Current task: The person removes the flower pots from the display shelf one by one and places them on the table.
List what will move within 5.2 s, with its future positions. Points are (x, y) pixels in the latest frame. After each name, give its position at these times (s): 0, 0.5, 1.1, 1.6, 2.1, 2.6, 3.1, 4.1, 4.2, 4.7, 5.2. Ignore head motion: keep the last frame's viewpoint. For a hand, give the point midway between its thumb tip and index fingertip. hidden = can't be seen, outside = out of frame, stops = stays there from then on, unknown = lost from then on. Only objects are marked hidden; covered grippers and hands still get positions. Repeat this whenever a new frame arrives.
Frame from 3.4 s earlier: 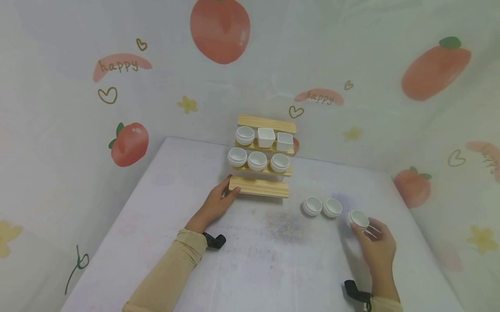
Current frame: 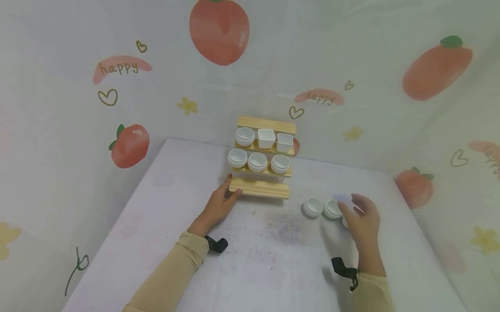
round white flower pot: (280, 164) (280, 164) (280, 164) (281, 163) (280, 164) (280, 164) (281, 164) (287, 167) (287, 167) (293, 170) (307, 180)
right hand: (347, 199) (324, 184) (297, 171) (284, 165) (280, 163) (278, 164) (280, 163) (286, 166) (286, 166) (293, 170) (306, 180)

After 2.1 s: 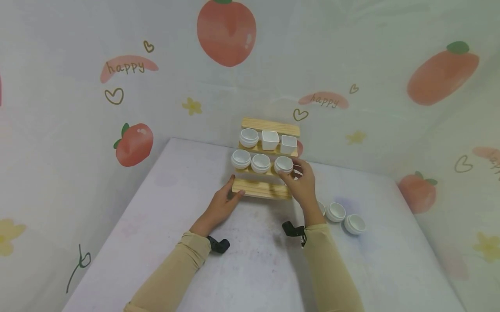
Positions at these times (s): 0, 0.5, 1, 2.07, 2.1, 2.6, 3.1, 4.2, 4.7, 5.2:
round white flower pot: (284, 166) (283, 166) (285, 165) (290, 169) (290, 169) (297, 172) (310, 182) (330, 217) (326, 222) (325, 226)
right hand: (283, 165) (281, 165) (283, 165) (289, 168) (289, 168) (296, 172) (309, 182) (331, 219) (326, 223) (325, 226)

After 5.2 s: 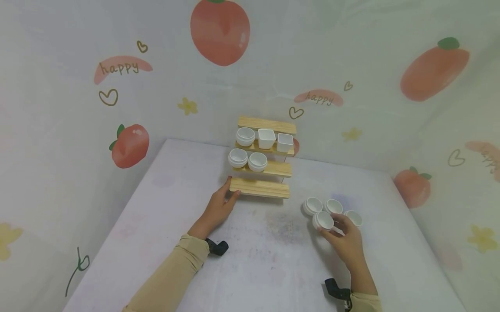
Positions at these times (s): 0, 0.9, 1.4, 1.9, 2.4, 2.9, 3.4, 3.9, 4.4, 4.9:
right hand: (323, 222) (323, 218) (308, 201) (285, 183) (272, 169) (262, 162) (254, 159) (253, 160) (254, 161) (260, 163)

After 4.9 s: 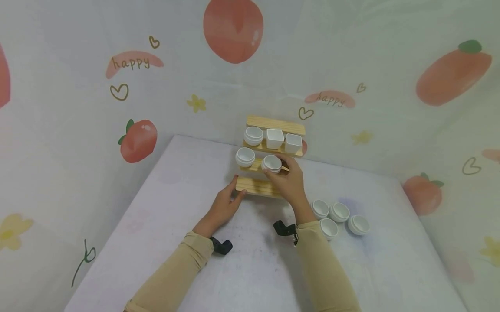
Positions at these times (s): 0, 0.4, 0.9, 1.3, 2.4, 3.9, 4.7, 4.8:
round white flower pot: (271, 165) (277, 167) (282, 169) (288, 175) (319, 192) (360, 227) (365, 238) (366, 238)
right hand: (268, 164) (273, 166) (279, 168) (286, 174) (317, 192) (359, 226) (367, 236) (368, 237)

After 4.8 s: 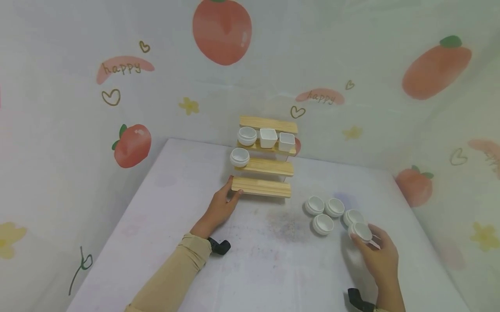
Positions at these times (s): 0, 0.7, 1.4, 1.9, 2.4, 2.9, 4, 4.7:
right hand: (362, 230) (368, 234) (367, 237) (369, 234) (366, 224) (342, 205) (288, 181) (259, 170)

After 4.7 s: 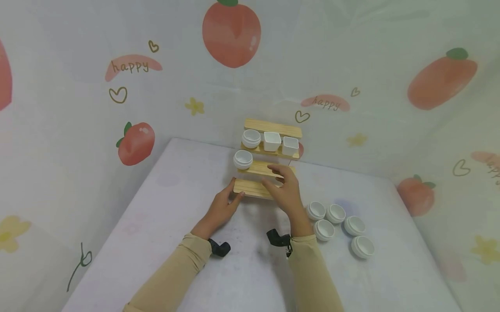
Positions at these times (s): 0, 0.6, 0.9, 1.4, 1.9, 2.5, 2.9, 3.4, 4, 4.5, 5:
round white flower pot: (243, 159) (243, 159) (243, 159) (243, 160) (243, 159) (244, 161) (248, 162) (267, 171) (294, 188) (320, 203) (338, 212)
right hand: (262, 173) (249, 164) (244, 159) (241, 159) (240, 159) (241, 162) (245, 162) (264, 171) (292, 188) (318, 203) (338, 213)

